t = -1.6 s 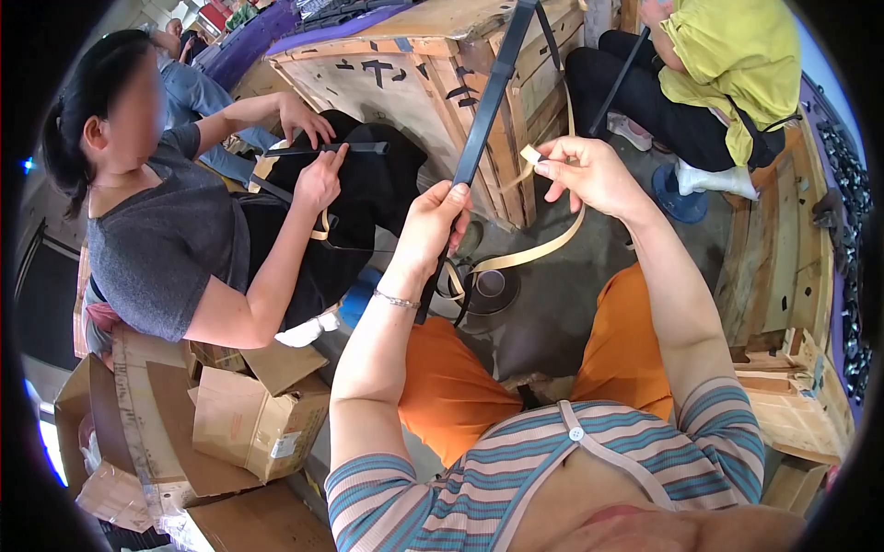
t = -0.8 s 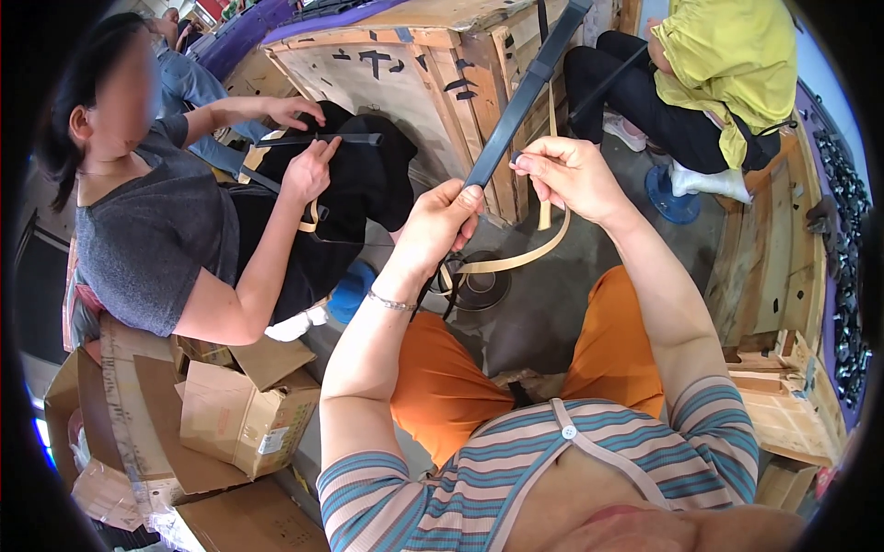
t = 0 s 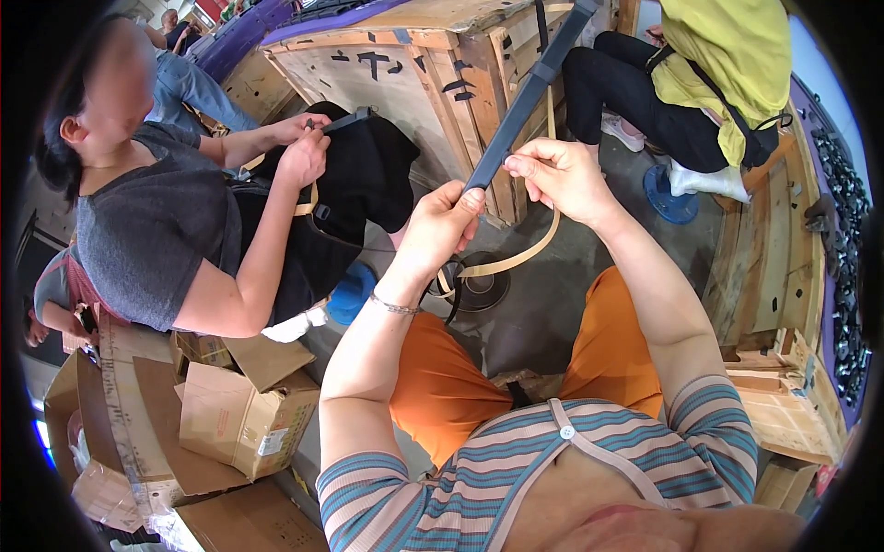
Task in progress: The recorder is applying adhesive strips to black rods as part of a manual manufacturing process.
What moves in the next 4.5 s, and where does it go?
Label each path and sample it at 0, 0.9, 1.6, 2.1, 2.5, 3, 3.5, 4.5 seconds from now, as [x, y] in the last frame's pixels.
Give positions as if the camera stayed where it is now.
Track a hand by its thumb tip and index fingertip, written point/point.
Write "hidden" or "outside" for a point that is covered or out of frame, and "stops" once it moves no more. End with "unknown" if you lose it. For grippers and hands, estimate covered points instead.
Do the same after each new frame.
black rod with foam bands: [496, 149] [450, 167] [460, 168] [441, 173] [447, 174] [441, 163] [441, 171] [470, 171]
black adhesive strip with tan backing: [536, 248] [542, 245] [538, 247] [537, 251] [538, 252] [546, 251] [543, 250] [525, 265]
left hand: [479, 189]/[479, 212] [447, 184]/[470, 204] [439, 188]/[470, 184] [421, 182]/[457, 161] [435, 189]/[470, 171] [421, 182]/[453, 171] [412, 176]/[452, 209] [453, 181]/[475, 227]
right hand: [510, 161]/[511, 172] [519, 168]/[520, 180] [519, 170]/[519, 179] [516, 172]/[519, 183] [515, 177]/[520, 188] [521, 178]/[534, 189] [518, 179]/[541, 192] [489, 196]/[496, 196]

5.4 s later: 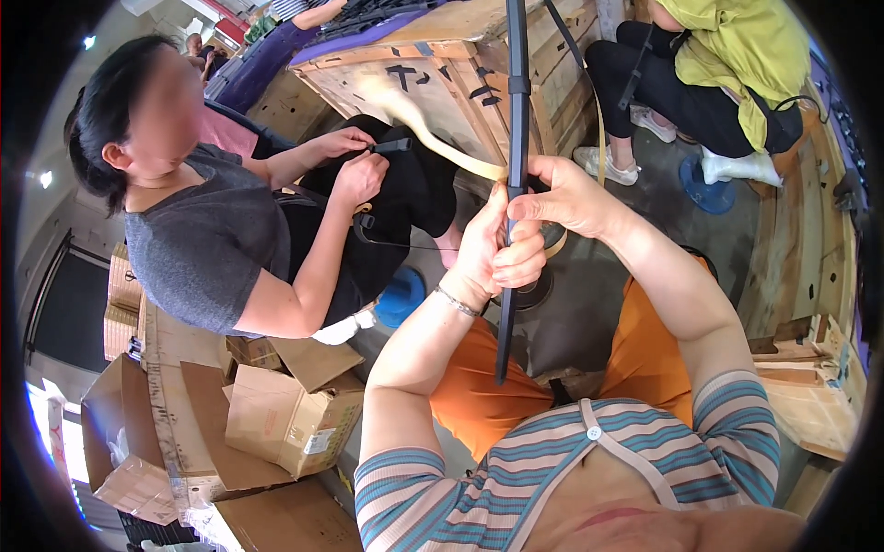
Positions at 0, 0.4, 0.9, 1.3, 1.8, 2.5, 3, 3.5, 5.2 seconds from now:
black rod with foam bands: [517, 179] [527, 175] [537, 176] [522, 132] [462, 163] [487, 174] [504, 166] [533, 166] hidden
black adhesive strip with tan backing: [558, 246] [564, 248] [567, 233] [584, 213] [558, 259] [569, 254] [549, 262] [561, 229] [563, 257]
left hand: [491, 179]/[509, 236] [501, 180]/[514, 238] [508, 183]/[533, 239] [510, 203]/[529, 233] [478, 178]/[480, 195] [449, 169]/[511, 191] [456, 167]/[514, 173] [518, 210]/[536, 220] unknown
right hand: [511, 210]/[498, 185] [521, 196]/[506, 193] [544, 160]/[527, 173] [568, 142]/[556, 144] [531, 191]/[537, 210] [540, 177]/[549, 197] [517, 188]/[519, 204] [544, 140]/[539, 158] [527, 175]/[531, 193]

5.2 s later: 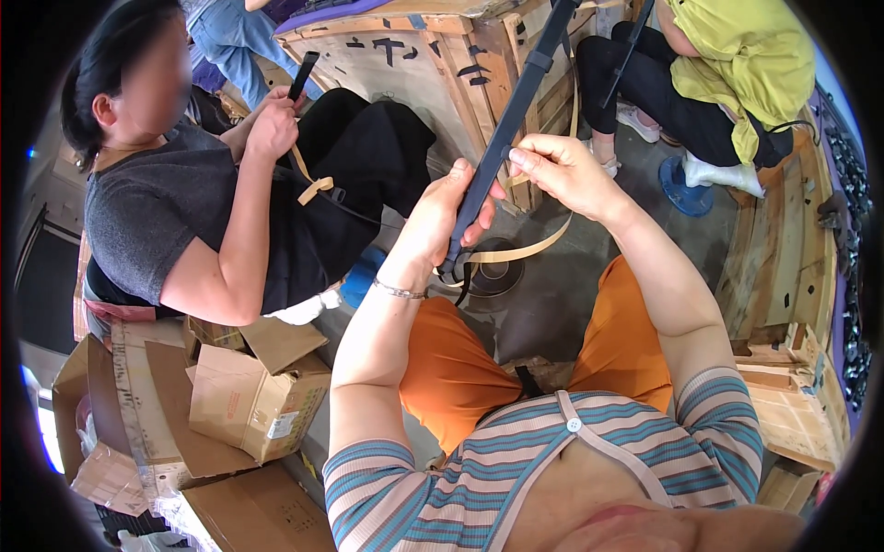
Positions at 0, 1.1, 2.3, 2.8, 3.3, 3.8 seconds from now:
black rod with foam bands: hidden [492, 133] [447, 129] [456, 135] [443, 139] [433, 142]
black adhesive strip with tan backing: [544, 244] [551, 241] [545, 230] [540, 232] [541, 228] [538, 225]
right hand: [513, 157]/[515, 175] [516, 158]/[522, 180] [508, 165]/[518, 188] [510, 165]/[520, 191] [517, 163]/[535, 194] [512, 172]/[529, 200]

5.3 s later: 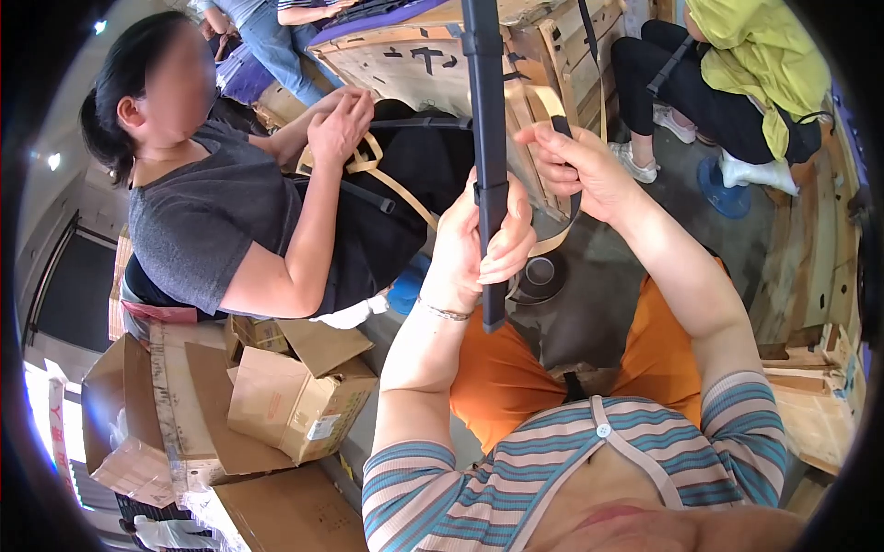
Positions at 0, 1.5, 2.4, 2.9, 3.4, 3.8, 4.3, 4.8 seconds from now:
black rod with foam bands: [490, 145] [577, 141] [569, 148] [571, 123] [544, 73] [442, 3] outside hidden
black adhesive strip with tan backing: [558, 237] [606, 213] [606, 136] [606, 129] [607, 220] [599, 220] stops
left hand: [468, 165]/[515, 206] [566, 162]/[588, 178] [583, 183]/[584, 198] [584, 181]/[589, 192] [552, 135]/[568, 133] [463, 7]/[475, 15] outside outside/[402, 3]
right hand: [539, 135]/[522, 152] [578, 134]/[586, 146] [569, 141]/[571, 151] [572, 136]/[578, 148] [592, 129]/[584, 128] [590, 144]/[588, 140] [596, 149]/[592, 148] [588, 157]/[584, 156]

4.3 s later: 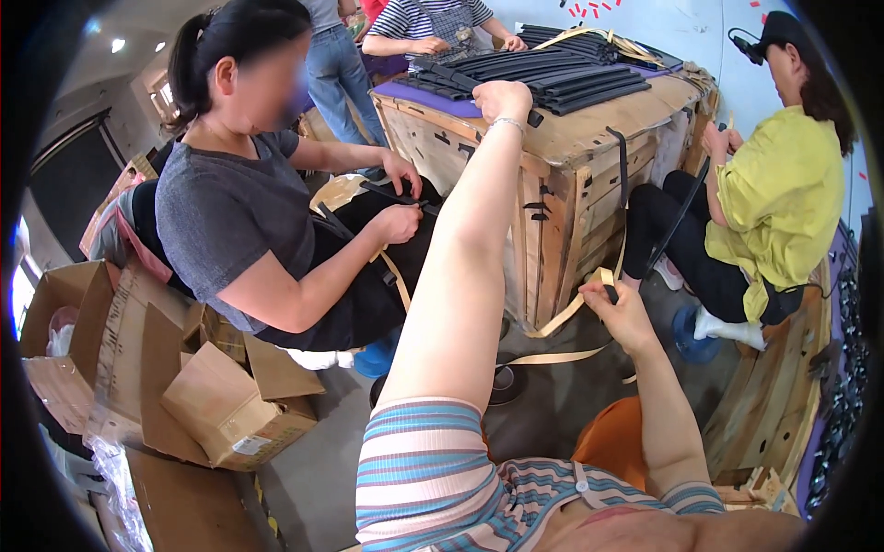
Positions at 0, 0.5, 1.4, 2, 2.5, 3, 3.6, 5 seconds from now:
black adhesive strip with tan backing: [573, 356] [569, 355] [561, 355] [561, 357] [558, 358] [563, 351] [544, 359] [515, 340]
left hand: [508, 92]/[483, 97] [492, 88]/[472, 95] [539, 113]/[523, 102] [542, 110]/[532, 100] [539, 113]/[536, 104] [543, 128]/[519, 118] [634, 435]/[652, 431] [617, 455]/[658, 435]
right hand: [586, 293]/[583, 291] [577, 298]/[574, 295] [571, 301]/[569, 301] [570, 303]/[568, 302] [567, 306]/[564, 304] [566, 297]/[569, 295] [555, 317]/[558, 318] [530, 351]/[532, 348]

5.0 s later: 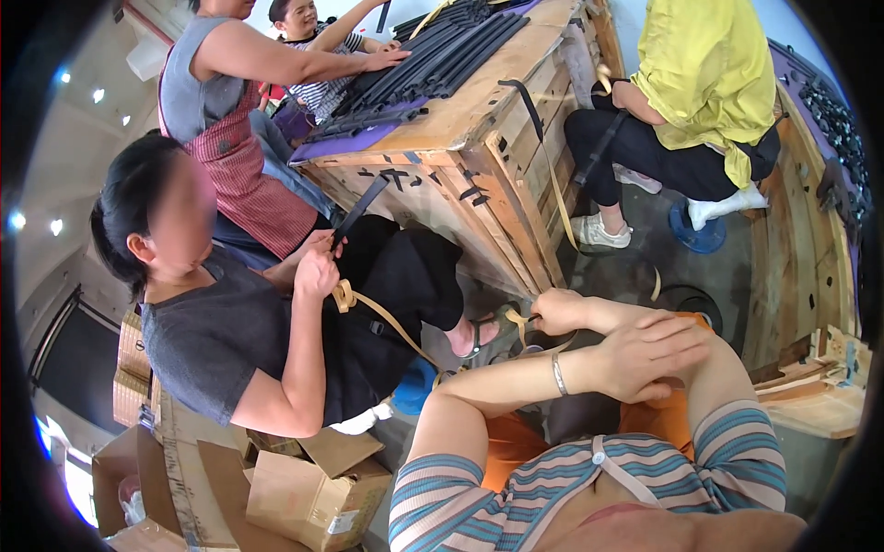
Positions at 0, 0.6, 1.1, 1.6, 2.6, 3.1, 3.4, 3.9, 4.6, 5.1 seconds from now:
black adhesive strip with tan backing: [519, 323] [530, 363] [544, 355] [552, 361] [563, 349] [569, 333] [575, 307] [572, 298] [554, 327] [550, 323]
plain black rod: hidden hidden [426, 62] [431, 124] [425, 273] [451, 248] [460, 241] [494, 286] [502, 289] [502, 285]
left hand: [661, 391]/[693, 355] [442, 75]/[425, 69] [417, 78]/[408, 79] [417, 181]/[415, 192] [432, 357]/[441, 363] [443, 231]/[459, 238] [460, 259]/[476, 266] [487, 299]/[490, 320] [499, 293]/[501, 314] [497, 295]/[501, 315]
right hand: [538, 326]/[539, 322] [541, 352]/[545, 349] [548, 344]/[554, 340] [544, 343]/[548, 337] [538, 283]/[553, 291] [546, 290]/[557, 294] [558, 246]/[570, 253] [568, 224]/[574, 235] [536, 262]/[535, 264] [536, 254]/[536, 258]

